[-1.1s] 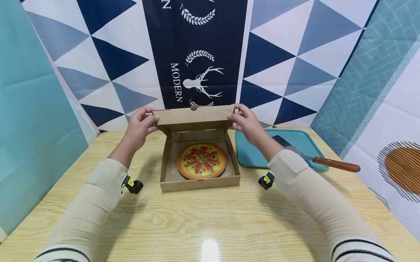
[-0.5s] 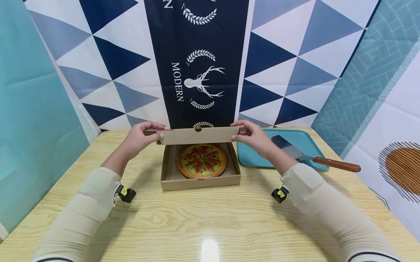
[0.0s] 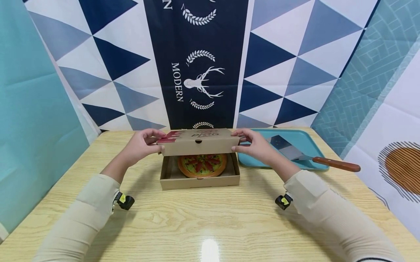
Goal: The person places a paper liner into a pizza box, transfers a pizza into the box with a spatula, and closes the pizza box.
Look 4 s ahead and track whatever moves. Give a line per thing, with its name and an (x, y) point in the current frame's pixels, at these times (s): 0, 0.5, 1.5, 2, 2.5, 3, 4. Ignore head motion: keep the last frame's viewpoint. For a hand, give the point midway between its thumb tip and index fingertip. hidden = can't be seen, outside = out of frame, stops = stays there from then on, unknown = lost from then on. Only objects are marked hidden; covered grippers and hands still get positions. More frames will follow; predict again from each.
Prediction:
cardboard pizza box lid: (199, 140) (199, 144) (200, 151) (200, 150) (200, 150) (200, 153) (201, 154)
left hand: (172, 142) (174, 152) (176, 166) (177, 160) (183, 160) (183, 165) (184, 168)
right hand: (238, 141) (239, 152) (240, 165) (241, 156) (233, 159) (232, 164) (233, 168)

